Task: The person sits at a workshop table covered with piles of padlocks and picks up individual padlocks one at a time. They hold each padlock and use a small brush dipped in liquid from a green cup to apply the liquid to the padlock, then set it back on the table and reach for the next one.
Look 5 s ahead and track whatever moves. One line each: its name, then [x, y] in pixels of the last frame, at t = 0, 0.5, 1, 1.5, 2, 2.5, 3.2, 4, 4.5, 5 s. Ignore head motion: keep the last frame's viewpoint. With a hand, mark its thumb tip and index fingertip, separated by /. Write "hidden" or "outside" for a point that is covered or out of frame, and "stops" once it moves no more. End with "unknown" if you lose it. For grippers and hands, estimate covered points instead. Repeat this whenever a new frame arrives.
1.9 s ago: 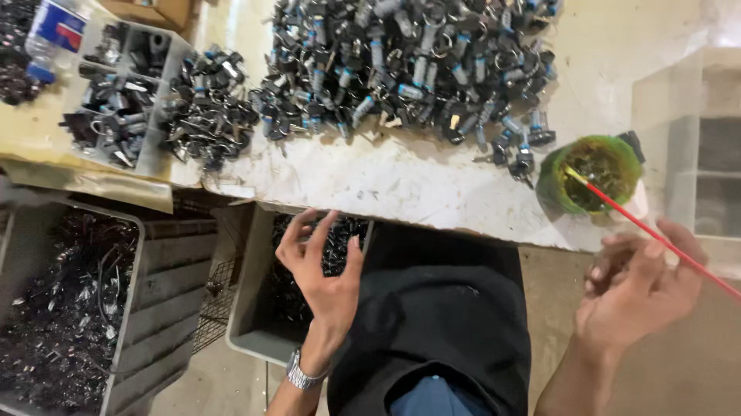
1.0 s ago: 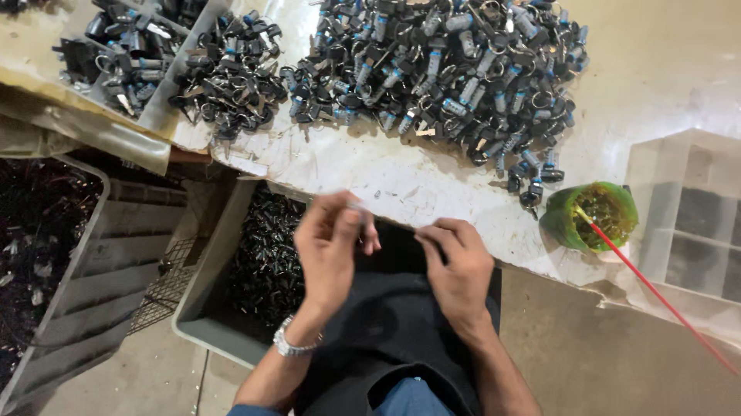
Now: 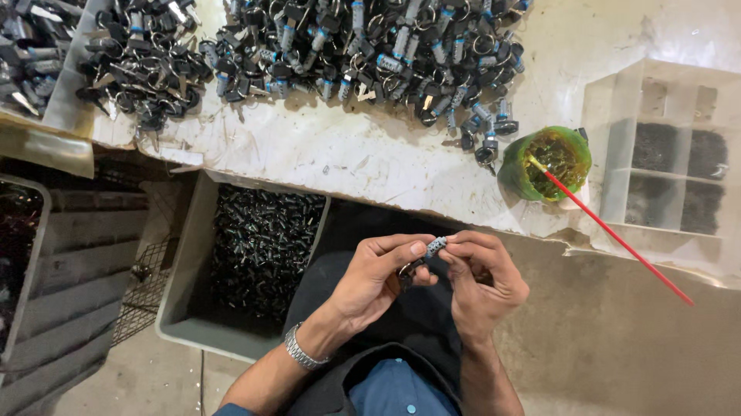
red-handled brush: [609, 230] [609, 230] [609, 230] [578, 271] [598, 269] [551, 210] [551, 210] hidden hidden hidden
grey lock cylinder with keys: [431, 250] [433, 240] [440, 251] [403, 226] [404, 228] hidden hidden hidden hidden hidden
grey lock cylinder with keys: hidden hidden hidden hidden hidden hidden [267, 67] [368, 194] [408, 205] [407, 208]
left hand: [420, 247]/[436, 241] [415, 244]/[427, 234] [431, 266]/[438, 245] [402, 243]/[398, 218] [398, 241]/[393, 217] [293, 112]/[297, 85] [278, 73]/[261, 43] [356, 202]/[370, 191] [376, 228]/[378, 201] [374, 234]/[377, 206]
right hand: [452, 248]/[460, 244] [442, 240]/[452, 236] [501, 239]/[497, 235] [580, 284]/[571, 273] [637, 287]/[599, 264] [517, 226]/[514, 232] [345, 205]/[343, 165] [442, 203]/[439, 198] [446, 204]/[446, 204] [448, 206]/[447, 202]

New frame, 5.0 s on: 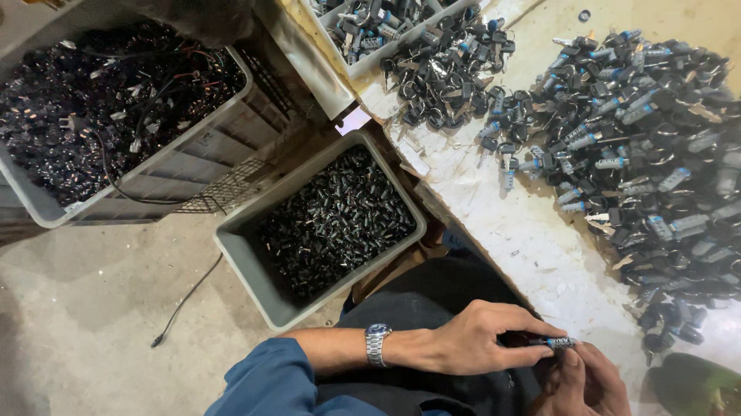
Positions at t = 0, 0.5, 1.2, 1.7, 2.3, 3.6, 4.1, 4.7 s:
grey lock cylinder with keys: [553, 342] [553, 341] [562, 336] [560, 332] [561, 334] [556, 336] [549, 341] [547, 386]
left hand: [540, 359]/[555, 336] [541, 358]/[555, 335] [529, 352]/[558, 331] [528, 346]/[550, 328] [531, 349]/[552, 328] [526, 352]/[554, 328] [532, 352]/[550, 329] [538, 393]/[560, 378]
right hand: [574, 358]/[573, 352] [571, 356]/[573, 351] [564, 342]/[565, 335] [566, 335]/[564, 321] [572, 337]/[565, 329] [565, 339]/[572, 335] [563, 349]/[579, 345] [550, 395]/[568, 399]

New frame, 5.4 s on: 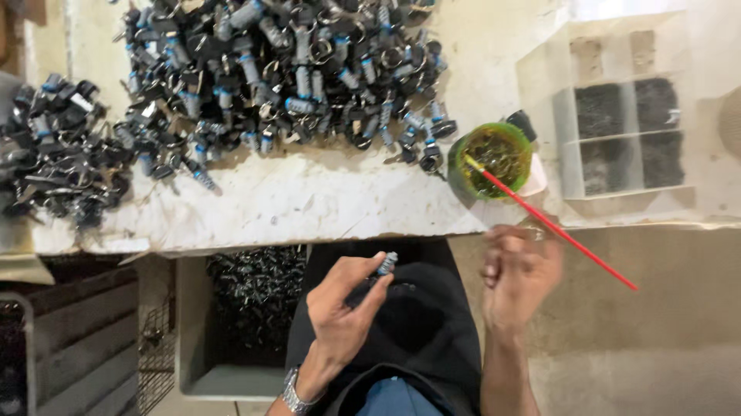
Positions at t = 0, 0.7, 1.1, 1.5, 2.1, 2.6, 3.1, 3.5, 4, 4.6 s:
red-handled brush: [550, 223] [514, 252] [533, 185] [479, 219] [479, 219] [479, 219] [479, 219] [479, 219] [479, 219] [522, 261]
grey lock cylinder with keys: [384, 265] [386, 241] [297, 254] hidden hidden hidden hidden hidden hidden hidden
grey lock cylinder with keys: [199, 173] [199, 173] [199, 173] [199, 173] [212, 250] [293, 254] [329, 254] [361, 276] [386, 279] [391, 248]
left hand: [388, 275]/[379, 253] [389, 255]/[376, 232] [304, 261]/[286, 244] [219, 179]/[197, 187] [216, 258]/[213, 239] [299, 268]/[289, 232] [317, 284]/[298, 256] [360, 294]/[343, 270] [386, 293]/[377, 268] [391, 259]/[379, 237]
right hand: [509, 242]/[533, 215] [557, 258]/[528, 257] [577, 222]/[562, 216] [480, 238]/[482, 235] [301, 251]/[291, 206] [345, 207]/[347, 201] [366, 238]/[363, 231] [380, 269]/[382, 261] [477, 237]/[488, 222] [580, 267]/[550, 266]

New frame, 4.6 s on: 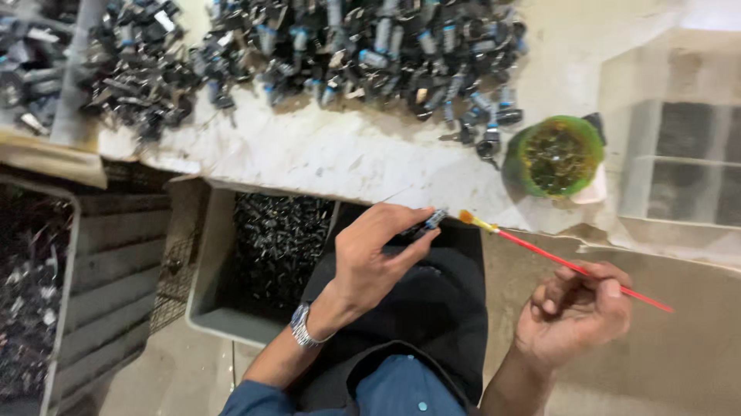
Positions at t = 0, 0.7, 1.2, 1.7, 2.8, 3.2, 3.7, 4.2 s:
red-handled brush: [565, 263] [606, 228] [600, 234] [600, 234] [600, 234] [613, 238] [564, 266] [623, 229]
grey lock cylinder with keys: hidden hidden [281, 119] [399, 219] [441, 244] [442, 232] [446, 221] [315, 221]
left hand: [429, 233]/[423, 208] [320, 168]/[309, 154] [284, 130]/[267, 116] [397, 235]/[402, 203] [412, 260]/[434, 227] [441, 247]/[441, 222] [441, 237]/[438, 210] [313, 238]/[302, 219]
right hand: [621, 287]/[588, 280] [595, 234]/[596, 219] [367, 227]/[365, 188] [437, 237]/[436, 224] [443, 250]/[444, 235] [608, 266]/[616, 240] [617, 297]/[587, 282] [616, 245]/[610, 230]

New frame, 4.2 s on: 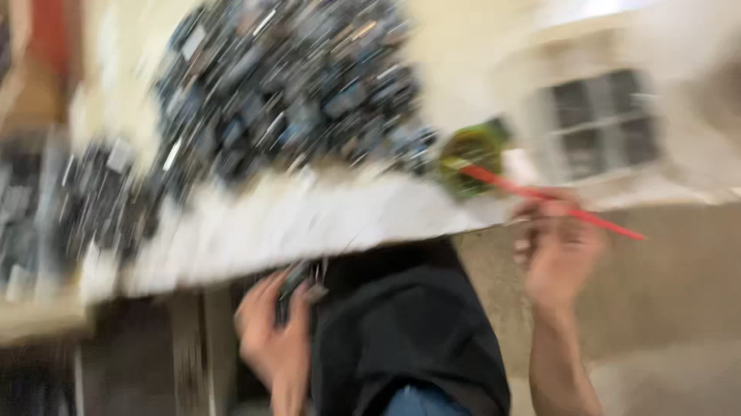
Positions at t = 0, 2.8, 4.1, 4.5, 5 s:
red-handled brush: [549, 201] hidden [531, 186] stops
left hand: [300, 298]/[284, 283] [187, 288]/[179, 275] [275, 111]/[263, 88] [300, 96]/[278, 61] [314, 184]/[327, 163]

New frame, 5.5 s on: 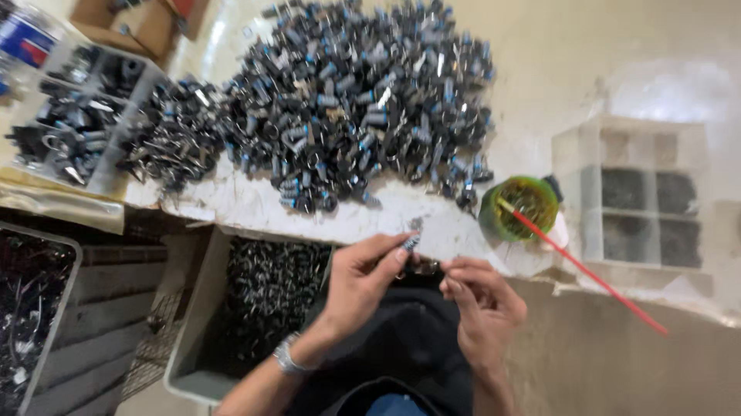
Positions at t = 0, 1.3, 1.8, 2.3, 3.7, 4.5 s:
red-handled brush: [581, 267] [590, 285] [589, 293] [595, 270] [595, 270] [529, 296]
grey lock cylinder with keys: [410, 245] [421, 265] [425, 263] hidden hidden hidden
grey lock cylinder with keys: [366, 198] [366, 198] [366, 198] [366, 198] [424, 278] [423, 262]
left hand: [402, 252]/[410, 235] [418, 273]/[428, 260] [416, 271]/[425, 255] [360, 225]/[375, 203] [420, 291]/[414, 270] [424, 275]/[416, 253]
right hand: [452, 278]/[456, 269] [638, 314]/[610, 299] [634, 328]/[600, 316] [440, 276]/[449, 259] [481, 282]/[491, 281] [580, 314]/[561, 305]

